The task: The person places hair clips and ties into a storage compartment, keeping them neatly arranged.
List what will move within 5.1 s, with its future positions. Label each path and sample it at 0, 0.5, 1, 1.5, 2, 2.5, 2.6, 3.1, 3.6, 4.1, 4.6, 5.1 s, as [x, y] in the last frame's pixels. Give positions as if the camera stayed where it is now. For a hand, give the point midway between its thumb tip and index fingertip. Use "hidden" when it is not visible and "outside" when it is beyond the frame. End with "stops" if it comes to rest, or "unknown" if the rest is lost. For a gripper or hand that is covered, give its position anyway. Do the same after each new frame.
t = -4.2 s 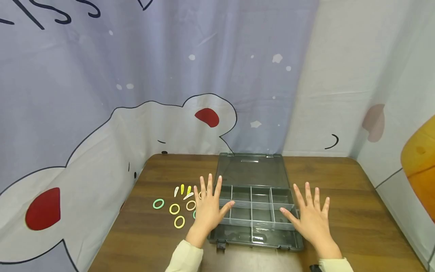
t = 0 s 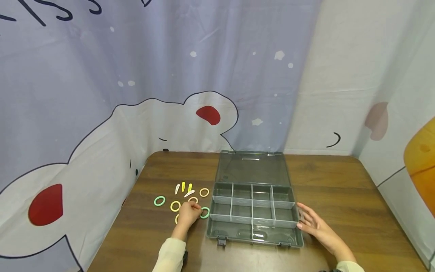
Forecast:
green hair tie: [205, 212] [202, 205] [204, 191] [217, 185] [225, 188] [227, 191] [227, 192] [226, 196] stops
left hand: [198, 209] [197, 202] [199, 187] [212, 182] [220, 184] [222, 187] [222, 187] [222, 187] [211, 180] [179, 177] [148, 190] [144, 197]

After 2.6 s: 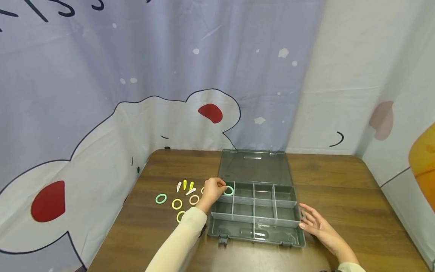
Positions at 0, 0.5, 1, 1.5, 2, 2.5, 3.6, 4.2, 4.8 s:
green hair tie: [161, 199] [161, 199] [161, 199] [161, 199] [161, 199] [161, 199] [165, 199] [169, 191] [191, 183]
left hand: [224, 186] [224, 186] [213, 179] [181, 175] [149, 188] [145, 194] [159, 198] [164, 189] [185, 181]

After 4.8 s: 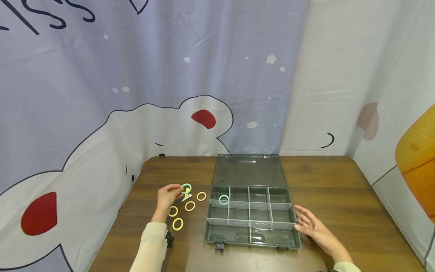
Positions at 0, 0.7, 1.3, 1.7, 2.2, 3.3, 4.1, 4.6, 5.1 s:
green hair tie: [186, 188] [216, 183] [236, 186] [241, 190] [243, 193] [240, 197] [236, 199] stops
left hand: [181, 187] [210, 181] [230, 183] [235, 187] [237, 190] [236, 190] [220, 182] [200, 182] [196, 191]

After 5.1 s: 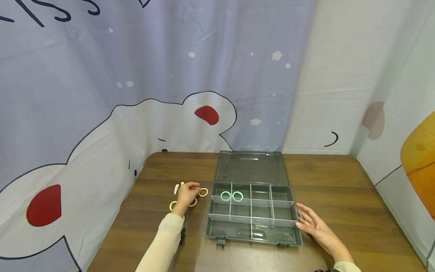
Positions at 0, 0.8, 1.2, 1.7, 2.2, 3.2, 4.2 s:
peach hair tie: [203, 192] [207, 194] [206, 194] [204, 184] [212, 177] [248, 181] [264, 190]
left hand: [198, 187] [202, 191] [201, 191] [199, 181] [208, 173] [243, 179] [258, 187]

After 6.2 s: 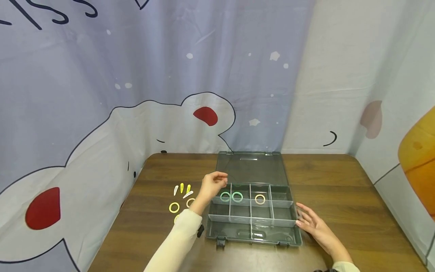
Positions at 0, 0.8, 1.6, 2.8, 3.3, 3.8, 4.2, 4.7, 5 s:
peach hair tie: [191, 202] [191, 202] [193, 203] [199, 197] [206, 185] [221, 178] [240, 177] [258, 180] [268, 180]
left hand: [225, 178] [193, 190] [189, 198] [195, 195] [202, 182] [217, 175] [235, 174] [253, 176] [263, 177]

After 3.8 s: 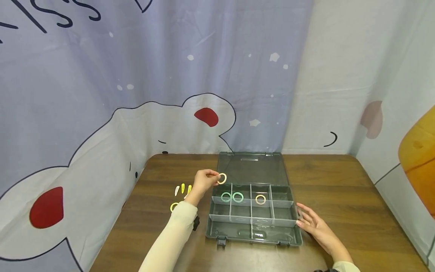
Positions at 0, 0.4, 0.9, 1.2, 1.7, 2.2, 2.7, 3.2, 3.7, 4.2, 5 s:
peach hair tie: [222, 178] [240, 177] [258, 180] [268, 180] [280, 185] [286, 190] [285, 191] [286, 197] [283, 200] stops
left hand: [218, 176] [235, 174] [253, 176] [263, 177] [274, 182] [279, 187] [278, 188] [279, 192] [279, 192] [274, 187] [243, 178]

